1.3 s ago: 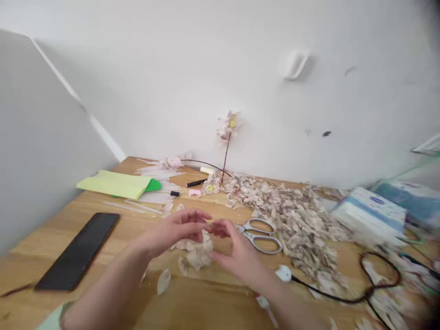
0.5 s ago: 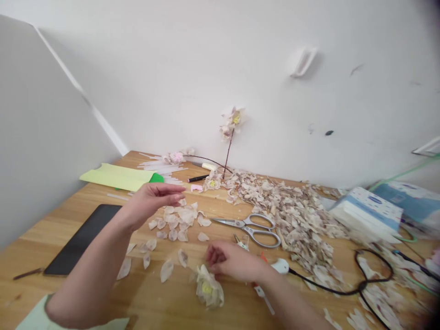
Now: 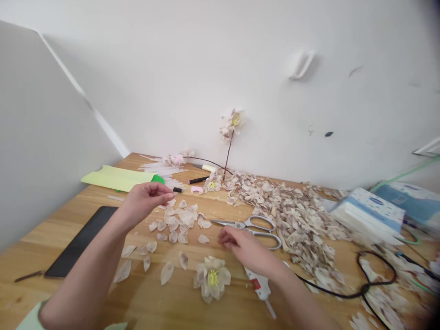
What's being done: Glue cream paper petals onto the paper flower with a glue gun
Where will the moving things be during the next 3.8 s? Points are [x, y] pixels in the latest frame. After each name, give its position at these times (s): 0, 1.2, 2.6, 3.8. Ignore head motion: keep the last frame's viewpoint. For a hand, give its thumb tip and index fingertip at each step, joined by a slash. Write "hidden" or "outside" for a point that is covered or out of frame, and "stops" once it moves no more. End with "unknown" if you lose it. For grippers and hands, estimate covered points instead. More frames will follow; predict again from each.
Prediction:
left hand: [174, 194]/[171, 196] [168, 210]/[174, 206] [210, 227]/[209, 213] [204, 222]/[203, 207]
right hand: [229, 245]/[219, 243] [261, 225]/[268, 233] [221, 220]/[224, 213] [214, 217]/[214, 211]

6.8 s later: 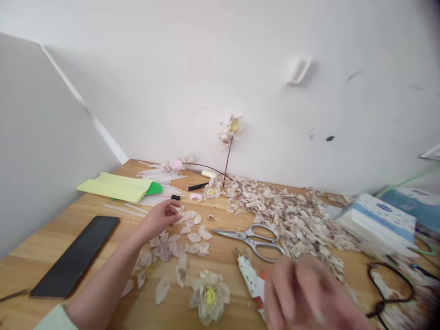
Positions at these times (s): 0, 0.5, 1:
cream paper petal: [179, 210] [216, 225] [214, 238]
left hand: [185, 216]/[182, 208] [214, 228]/[210, 217] [221, 237]/[215, 228]

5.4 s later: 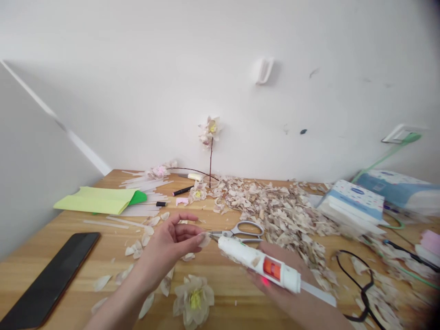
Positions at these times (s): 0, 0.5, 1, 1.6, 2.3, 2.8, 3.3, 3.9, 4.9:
cream paper flower with yellow center: [194, 301] [194, 301] [194, 301] [194, 301] [194, 301] [209, 285] [215, 269] [225, 266] [247, 270]
white hot glue gun: hidden [256, 259] [262, 261] [254, 306] [251, 320] stops
cream paper petal: [204, 240] [204, 238] [203, 239] [187, 224] [188, 228] [194, 227] [201, 229] [210, 231] [211, 226]
left hand: [207, 235]/[198, 221] [205, 233]/[196, 219] [204, 234]/[196, 218] [186, 220]/[184, 206] [187, 225]/[187, 210] [193, 226]/[191, 218] unknown

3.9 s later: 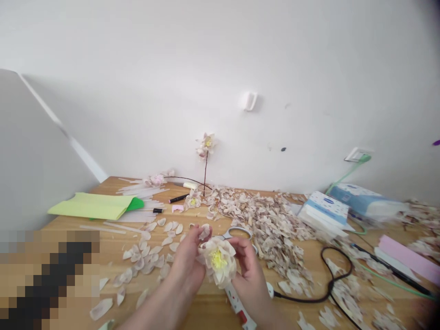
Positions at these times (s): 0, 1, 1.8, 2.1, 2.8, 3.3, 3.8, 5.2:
cream paper flower with yellow center: [219, 260] [236, 260] [228, 298] [228, 316] [231, 321] [231, 322] [232, 304] [229, 276]
cream paper petal: [206, 232] [208, 225] [216, 246] [225, 265] [229, 282] [229, 280] [228, 267] hidden
left hand: [204, 227]/[205, 228] [215, 224]/[205, 208] [218, 244]/[219, 220] [223, 261]/[235, 238] [229, 288]/[253, 281] [233, 288]/[251, 279] [228, 251]/[238, 236] [220, 235]/[219, 225]
right hand: [220, 265]/[226, 245] [231, 257]/[249, 232] [227, 285]/[226, 250] [231, 297]/[218, 251] [236, 304]/[217, 240] [234, 305]/[217, 243] [228, 297]/[217, 241] [223, 272]/[220, 239]

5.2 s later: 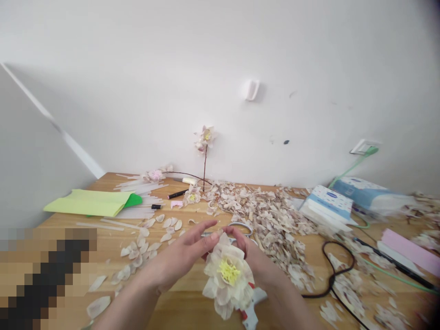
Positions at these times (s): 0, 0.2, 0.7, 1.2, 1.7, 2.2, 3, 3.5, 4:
cream paper flower with yellow center: [229, 275] [228, 274] [225, 269] [225, 267] [223, 262] [222, 261] [226, 239] [211, 265] [233, 230]
left hand: [219, 233]/[219, 222] [220, 233]/[219, 221] [220, 232]/[215, 215] [216, 229]/[216, 220] [214, 226]/[215, 218] [214, 225]/[213, 216] [189, 208]/[183, 196] [189, 209]/[187, 198] [192, 213]/[184, 216]
right hand: [222, 270]/[219, 236] [222, 269]/[220, 237] [222, 270]/[222, 237] [221, 266]/[223, 236] [219, 262]/[228, 234] [219, 259]/[233, 234] [238, 236]/[241, 232] [228, 265]/[215, 268] [227, 237]/[240, 222]

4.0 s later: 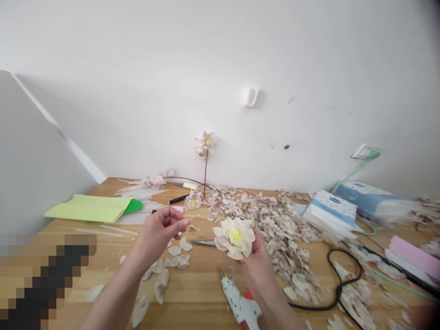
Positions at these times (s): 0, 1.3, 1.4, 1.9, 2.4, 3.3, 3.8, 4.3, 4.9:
cream paper flower with yellow center: [234, 237] [226, 248] [230, 251] [235, 272] [224, 260] [197, 309] stops
long cream paper petal: [140, 311] [140, 311] [140, 311] [140, 311] [140, 311] [140, 311] [140, 311] [140, 311] [136, 321]
left hand: [193, 220]/[185, 223] [236, 268]/[237, 259] [241, 273]/[240, 268] [240, 290]/[233, 283] [231, 270]/[225, 271] [174, 237]/[163, 252] [165, 222]/[157, 238] [159, 221]/[155, 234] [132, 322]/[147, 308]
right hand: [228, 245]/[241, 228] [224, 267]/[222, 248] [227, 261]/[224, 247] [231, 252]/[235, 245] [222, 265]/[231, 243] [212, 289]/[198, 282] [226, 279]/[206, 260] [233, 239]/[230, 243] [246, 238]/[248, 235]

